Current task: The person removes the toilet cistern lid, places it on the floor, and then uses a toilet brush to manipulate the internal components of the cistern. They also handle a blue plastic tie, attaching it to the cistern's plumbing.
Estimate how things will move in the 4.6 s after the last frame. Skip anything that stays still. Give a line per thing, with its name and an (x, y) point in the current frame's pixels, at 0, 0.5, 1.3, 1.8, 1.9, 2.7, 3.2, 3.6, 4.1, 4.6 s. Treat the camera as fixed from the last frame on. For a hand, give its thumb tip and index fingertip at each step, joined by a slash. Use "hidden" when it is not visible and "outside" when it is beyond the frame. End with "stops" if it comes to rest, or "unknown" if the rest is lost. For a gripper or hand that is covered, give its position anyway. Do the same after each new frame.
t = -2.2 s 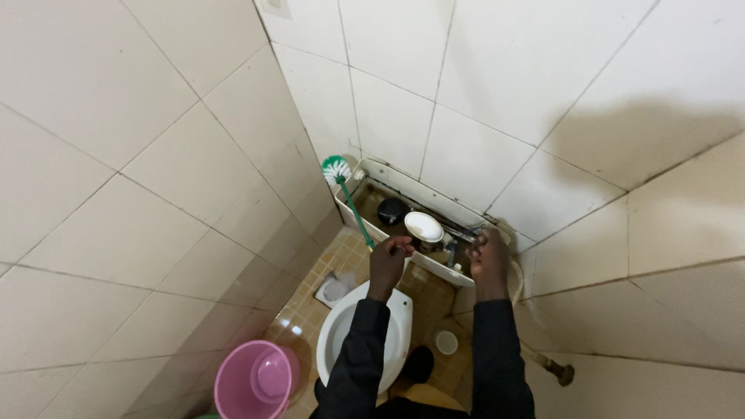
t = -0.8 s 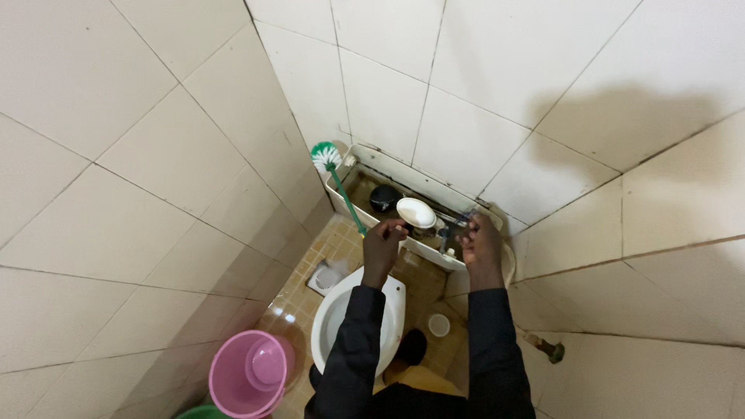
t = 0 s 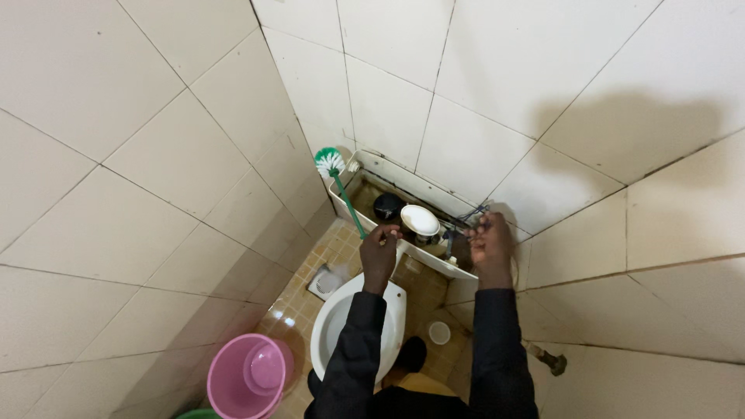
blue plastic tie: (475, 215) (469, 228) (475, 215) (458, 233) (460, 235) (463, 228) (461, 238) (473, 229) (462, 219) (463, 227)
left hand: (393, 230)/(396, 230) (394, 233)/(398, 230) (366, 218)/(370, 217) (369, 229)/(373, 227) (369, 227)/(373, 225) (372, 233)/(375, 230) (385, 237)/(390, 236) (384, 235)/(385, 228) stops
right hand: (490, 214)/(485, 221) (483, 223)/(481, 233) (495, 215)/(493, 226) (473, 232)/(470, 243) (477, 232)/(474, 244) (480, 230)/(477, 239) (474, 233)/(472, 245) (491, 231)/(490, 244) (476, 219)/(473, 231) (482, 228)/(479, 240)

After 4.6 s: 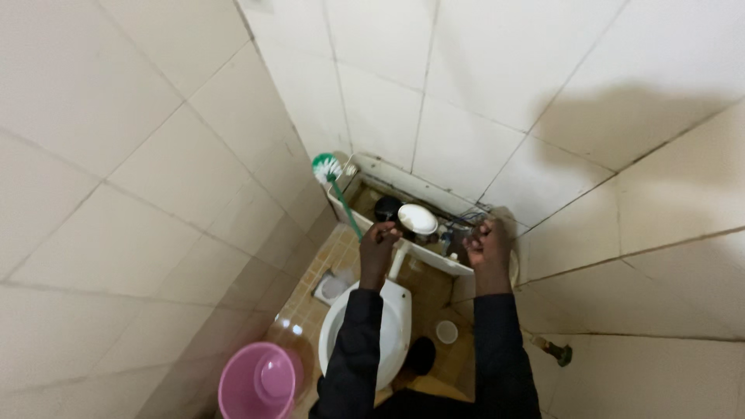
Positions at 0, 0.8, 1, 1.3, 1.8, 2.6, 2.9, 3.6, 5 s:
right hand: (489, 218)/(486, 231) (492, 215)/(488, 226) (485, 220)/(481, 231) (486, 220)/(483, 229) (490, 216)/(491, 226) (477, 217)/(474, 227) (479, 217)/(477, 227) (482, 212)/(479, 222) (475, 209)/(471, 220)

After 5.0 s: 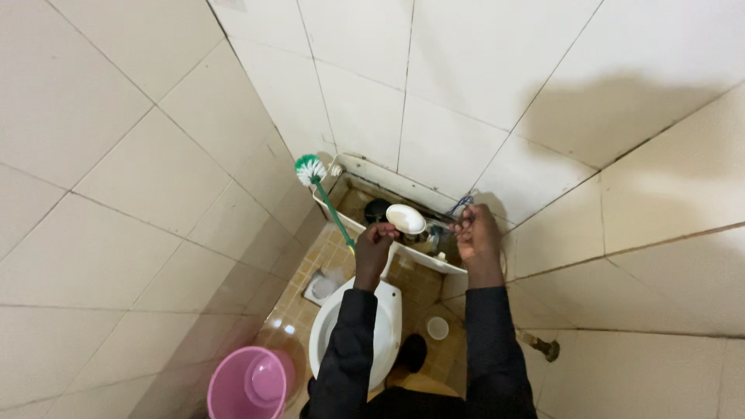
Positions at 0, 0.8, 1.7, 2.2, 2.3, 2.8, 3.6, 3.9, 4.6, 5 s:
blue plastic tie: (460, 207) (460, 218) (450, 219) (457, 219) (458, 219) (464, 207) (457, 220) (468, 216) (452, 224) (459, 222)
right hand: (473, 205)/(469, 216) (475, 214)/(473, 225) (463, 215)/(461, 223) (472, 217)/(470, 228) (475, 217)/(474, 228) (478, 206)/(476, 218) (472, 217)/(471, 230) (484, 214)/(482, 227) (463, 221)/(460, 231) (473, 220)/(472, 232)

